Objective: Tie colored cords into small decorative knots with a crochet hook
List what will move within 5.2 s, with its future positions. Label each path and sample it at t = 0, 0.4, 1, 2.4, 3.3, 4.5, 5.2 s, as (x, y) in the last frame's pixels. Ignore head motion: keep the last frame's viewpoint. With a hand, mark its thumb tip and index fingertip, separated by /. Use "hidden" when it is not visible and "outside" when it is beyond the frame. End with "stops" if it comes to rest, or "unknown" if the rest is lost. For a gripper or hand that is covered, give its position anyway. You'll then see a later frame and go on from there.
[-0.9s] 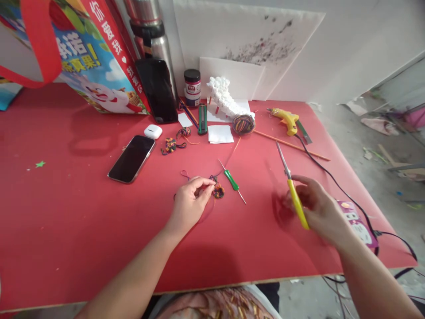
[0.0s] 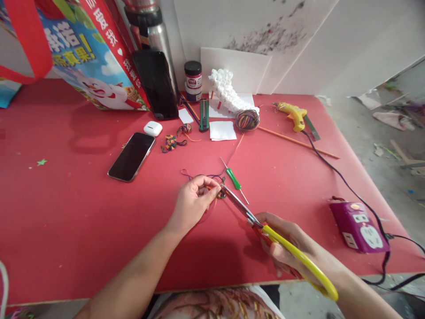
scissors with yellow and orange handles: (271, 234) (268, 231) (267, 230) (282, 192) stops
left hand: (223, 187)/(217, 191) (222, 188)/(217, 191) (222, 188)/(217, 192) (217, 175)/(215, 178) (224, 182)/(218, 182) (226, 184)/(220, 183) (222, 182)/(217, 184)
right hand: (266, 249)/(251, 237) (258, 233)/(249, 235) (253, 231)/(247, 231) (224, 185)/(221, 186) (222, 184)/(224, 184) (226, 184)/(223, 185) (221, 183)/(222, 180)

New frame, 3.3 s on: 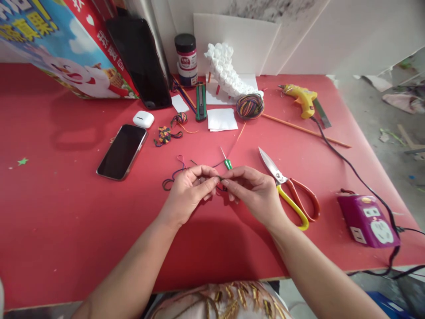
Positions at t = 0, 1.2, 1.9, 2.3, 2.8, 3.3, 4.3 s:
left hand: (224, 179)/(217, 179) (226, 182)/(219, 180) (222, 179)/(216, 181) (223, 181)/(217, 181) (220, 179)/(220, 183) (227, 184)/(219, 189) (225, 184)/(219, 186)

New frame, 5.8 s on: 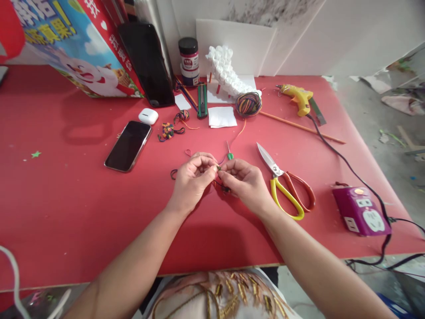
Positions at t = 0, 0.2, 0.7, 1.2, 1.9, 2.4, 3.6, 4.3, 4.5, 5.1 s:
multicolored knotted cord: (219, 176) (219, 177) (219, 177) (223, 180) (222, 180) (221, 180) (216, 181) (223, 181) (226, 186) (228, 186)
left hand: (219, 168)/(215, 169) (217, 167)/(213, 169) (216, 164)/(213, 165) (226, 166)/(217, 170) (228, 165)/(216, 174) (227, 165)/(215, 173) (222, 162)/(209, 172) (228, 165)/(223, 166) (233, 173)/(225, 175) (232, 179)/(222, 177)
right hand: (216, 172)/(221, 175) (216, 172)/(222, 175) (218, 172)/(221, 173) (220, 169)/(224, 176) (222, 171)/(223, 173) (222, 175)/(223, 174) (210, 184)/(222, 186) (225, 165)/(226, 169) (228, 168)/(230, 167) (231, 174)/(235, 171)

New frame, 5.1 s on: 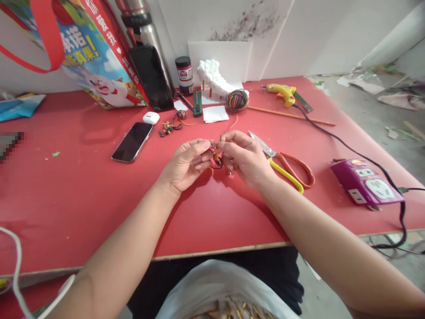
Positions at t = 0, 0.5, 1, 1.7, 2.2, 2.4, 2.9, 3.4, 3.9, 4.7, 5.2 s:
multicolored knotted cord: (216, 157) (214, 150) (211, 149) (213, 149) (213, 153) (212, 153) (210, 153) (214, 156) (211, 154) (212, 157) (211, 160)
left hand: (217, 144)/(210, 149) (220, 147)/(210, 146) (217, 139)/(211, 146) (219, 150)/(212, 147) (219, 147)/(212, 148) (216, 146)/(210, 148) (214, 148)/(206, 144) (215, 162)/(210, 158) (209, 151)/(202, 146) (216, 156)/(209, 148) (215, 155)/(208, 156)
right hand: (217, 143)/(223, 145) (218, 145)/(224, 145) (215, 151)/(220, 151) (217, 144)/(222, 146) (217, 148)/(214, 150) (218, 147)/(217, 152) (213, 145)/(216, 148) (213, 145)/(220, 148) (210, 144)/(218, 148) (218, 151)/(218, 154) (217, 153)/(217, 155)

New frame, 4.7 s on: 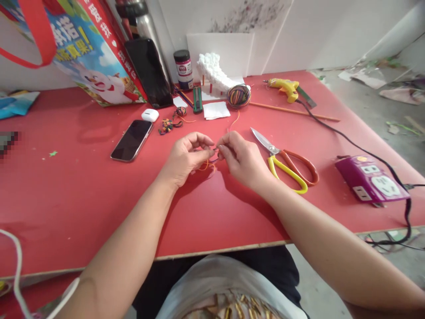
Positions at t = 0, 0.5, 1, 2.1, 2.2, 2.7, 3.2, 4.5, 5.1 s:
left hand: (218, 154)/(211, 146) (217, 153)/(210, 154) (215, 155)/(209, 151) (208, 149)/(207, 142) (208, 149)/(207, 142) (205, 140)/(202, 136) (212, 144)/(207, 141) (218, 151)/(212, 149) (217, 155)/(206, 155)
right hand: (220, 148)/(220, 151) (219, 151)/(219, 153) (221, 149)/(221, 151) (215, 151)/(212, 146) (212, 153)/(211, 148) (218, 151)/(221, 150) (213, 148)/(211, 142) (219, 148)/(219, 151) (218, 151)/(219, 155)

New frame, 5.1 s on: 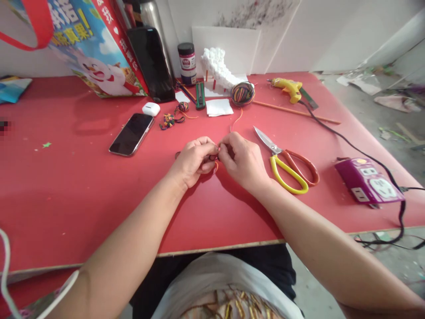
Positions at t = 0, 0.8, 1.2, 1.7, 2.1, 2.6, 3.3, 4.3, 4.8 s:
multicolored knotted cord: (214, 157) (214, 154) (213, 157) (214, 158) (214, 158) (215, 154) (217, 144) (214, 152) (218, 155)
left hand: (221, 151)/(210, 151) (215, 142)/(207, 136) (215, 142)/(207, 135) (217, 142)/(209, 135) (220, 138)/(211, 139) (218, 140)/(209, 138) (222, 137)/(220, 140) (216, 137)/(209, 140) (215, 141)/(210, 142)
right hand: (221, 148)/(222, 152) (209, 156)/(216, 144) (208, 160)/(212, 149) (210, 155)/(215, 154) (210, 149)/(218, 157) (216, 142)/(223, 150) (223, 145)/(215, 146) (213, 146)/(214, 146) (215, 144)/(218, 148)

